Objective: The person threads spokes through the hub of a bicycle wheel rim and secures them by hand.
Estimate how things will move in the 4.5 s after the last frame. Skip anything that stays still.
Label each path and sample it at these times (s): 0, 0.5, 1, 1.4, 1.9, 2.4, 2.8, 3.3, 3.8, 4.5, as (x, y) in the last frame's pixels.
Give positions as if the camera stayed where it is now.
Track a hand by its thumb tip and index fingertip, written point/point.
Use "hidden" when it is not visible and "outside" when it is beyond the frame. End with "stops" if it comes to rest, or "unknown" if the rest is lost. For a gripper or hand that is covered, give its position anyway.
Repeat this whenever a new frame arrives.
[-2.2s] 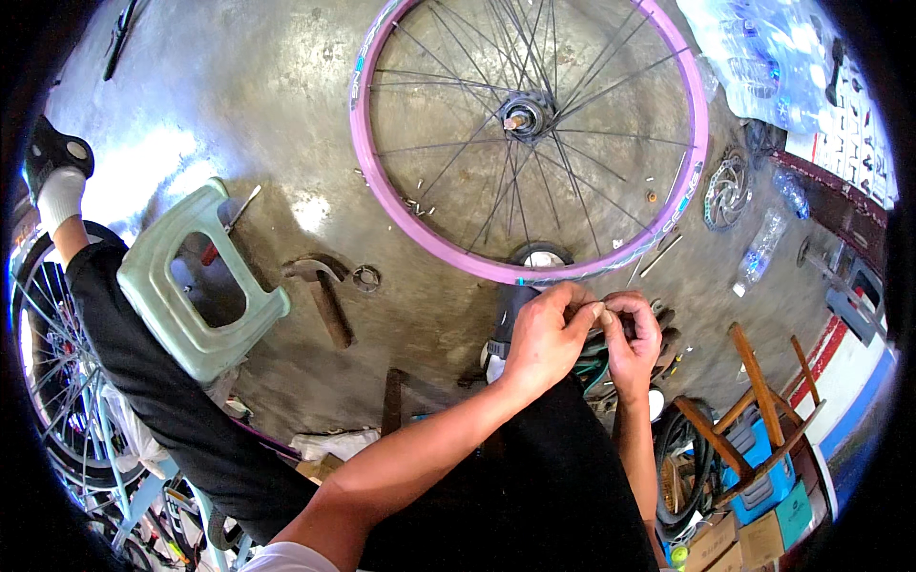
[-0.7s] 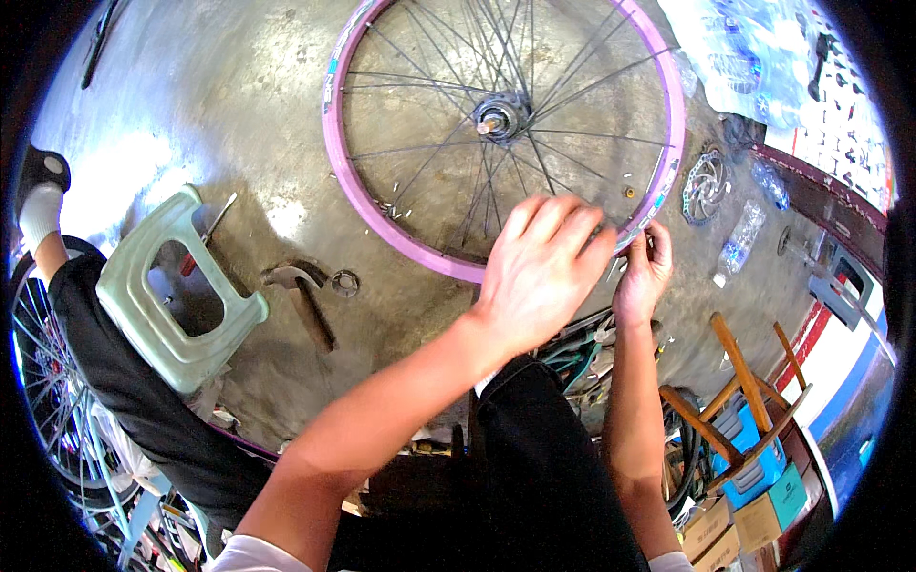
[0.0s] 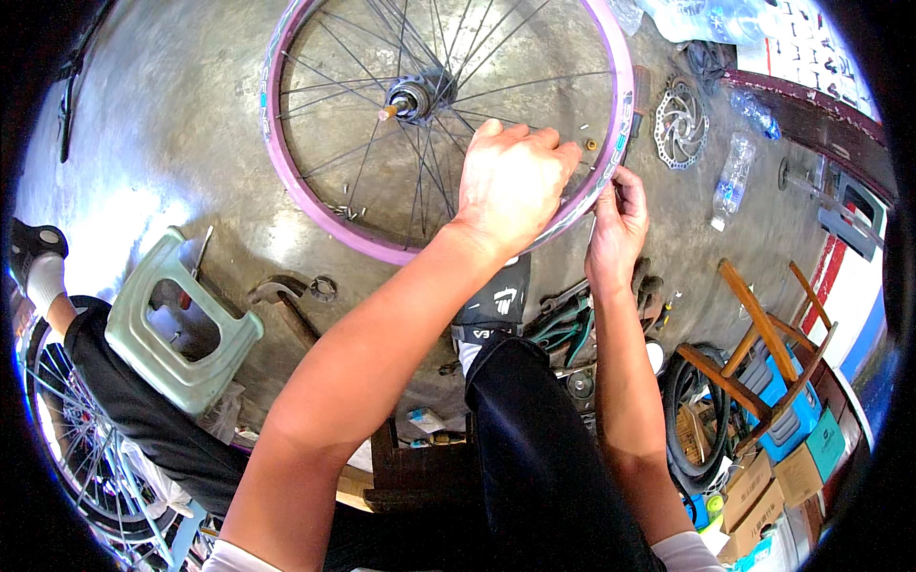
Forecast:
left hand: (549, 171)/(560, 163) (565, 166)/(566, 161) (564, 166)/(564, 163) (565, 164)/(565, 160) (569, 163)/(569, 158) (583, 169)/(583, 158) (581, 170)/(583, 161) (579, 172)/(587, 155) (576, 171)/(585, 154) (571, 168)/(585, 147)

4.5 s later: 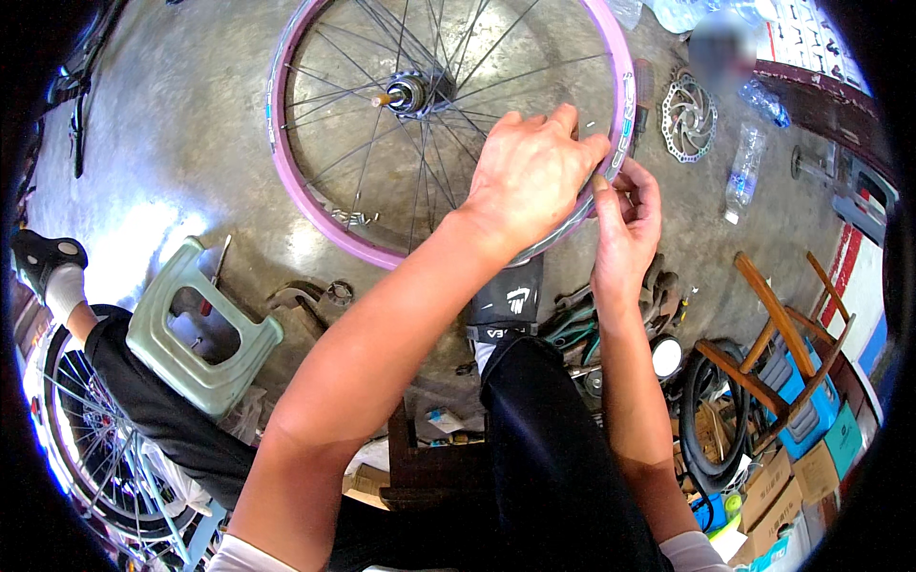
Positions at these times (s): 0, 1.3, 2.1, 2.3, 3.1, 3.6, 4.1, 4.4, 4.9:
pink-rimmed bicycle wheel: (441, 92) (443, 70) (422, 74) (422, 74) (434, 78) (442, 77) (445, 75) (456, 70) (448, 77)
left hand: (574, 166)/(587, 144) (308, 214)/(304, 195) (519, 275)/(517, 261) (593, 280)/(603, 245) (515, 109)/(518, 106) (515, 115)/(511, 118) (523, 104)/(532, 102) (536, 136)/(540, 138) (453, 235)/(466, 223)
right hand: (597, 181)/(615, 160) (640, 143)/(619, 138) (655, 227)/(605, 211) (637, 213)/(604, 238) (642, 171)/(621, 173) (592, 176)/(589, 179) (590, 185)/(584, 186) (628, 189)/(626, 185) (454, 93)/(447, 105)

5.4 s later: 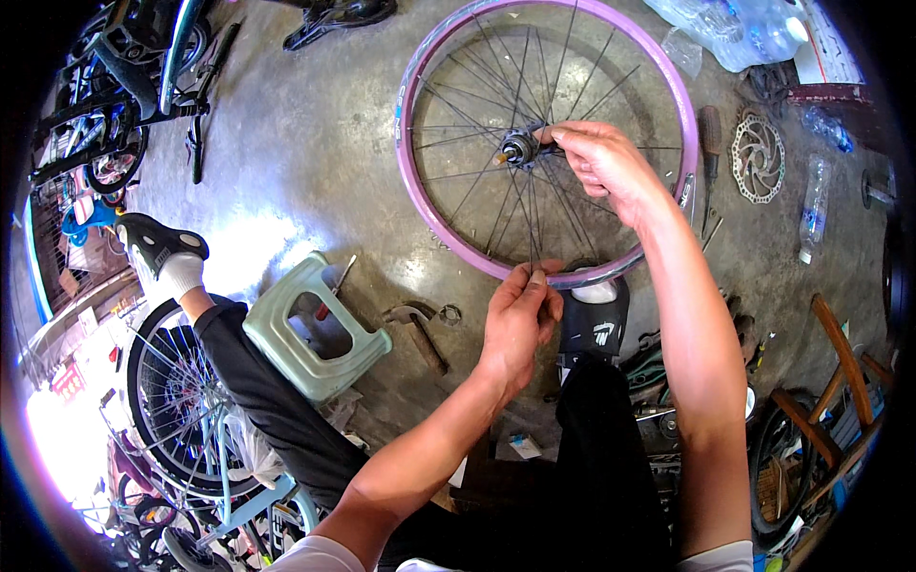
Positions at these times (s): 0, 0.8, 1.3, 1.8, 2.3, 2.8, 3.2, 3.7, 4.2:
right hand: (558, 137)/(544, 145) (560, 149)/(556, 167) (563, 147)/(562, 169) (563, 147)/(565, 170) (584, 140)/(579, 159) (567, 151)/(575, 144) (565, 142)/(567, 133) (543, 138)/(549, 147) (563, 139)/(563, 136)

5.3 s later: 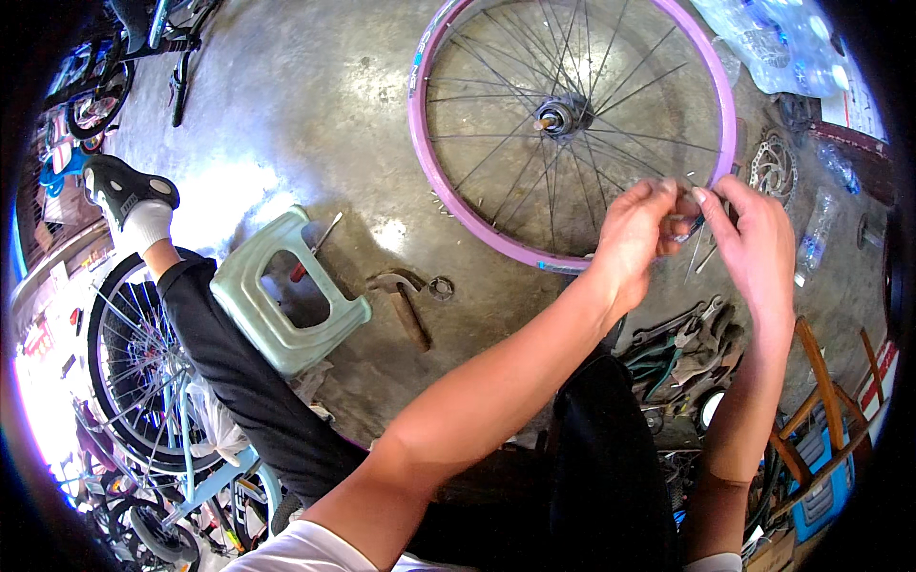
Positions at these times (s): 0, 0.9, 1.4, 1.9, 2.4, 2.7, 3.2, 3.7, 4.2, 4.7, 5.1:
left hand: (669, 178)/(684, 196) (677, 151)/(682, 133) (672, 154)/(679, 145) (664, 175)/(674, 164) (667, 170)/(677, 160) (668, 171)/(678, 162) (667, 173)/(675, 158) (662, 174)/(669, 157) (662, 177)/(669, 165) stops
right hand: (702, 194)/(719, 203) (721, 195)/(706, 214) (714, 215)/(693, 235) (697, 251)/(679, 251) (693, 270)/(689, 258) (693, 271)/(689, 261) (702, 258)/(693, 250) (713, 243)/(706, 232) (717, 232)/(714, 223) (705, 222)/(706, 210) (704, 223)/(705, 209)

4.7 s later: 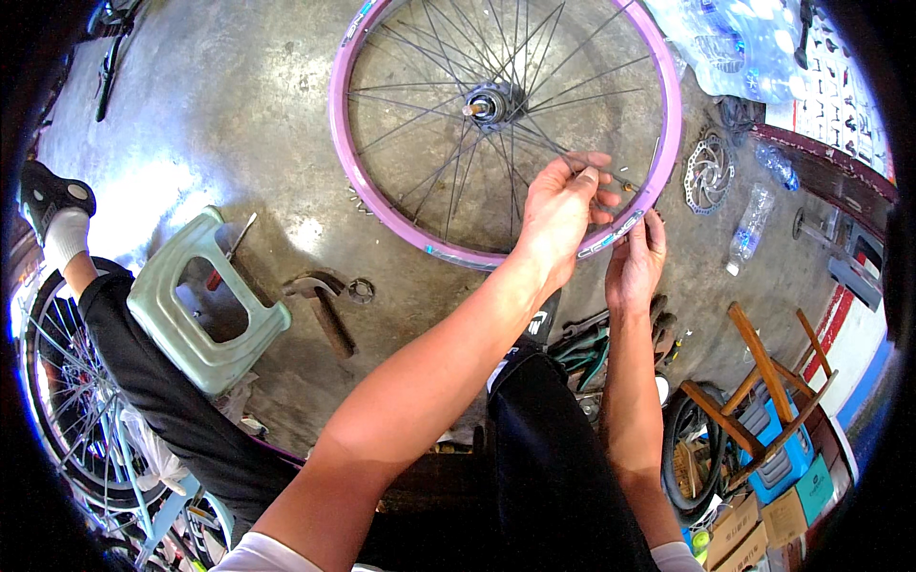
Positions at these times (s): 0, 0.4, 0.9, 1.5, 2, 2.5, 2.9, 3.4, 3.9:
pink-rimmed bicycle wheel: (502, 104) (502, 105) (502, 106) (519, 117) (513, 121) stops
left hand: (596, 172)/(604, 162) (594, 172)/(605, 163) (592, 171)/(604, 167) (625, 175)/(629, 192) (615, 190)/(613, 196) (610, 189)/(605, 194) (608, 192)/(605, 199) stops
right hand: (638, 217)/(638, 205) (637, 218)/(638, 204) (631, 231)/(634, 214) (640, 237)/(643, 232) (632, 238)/(637, 233) (636, 236)/(637, 227) (638, 238)/(636, 230) (637, 240)/(636, 232) (627, 252)/(635, 234)

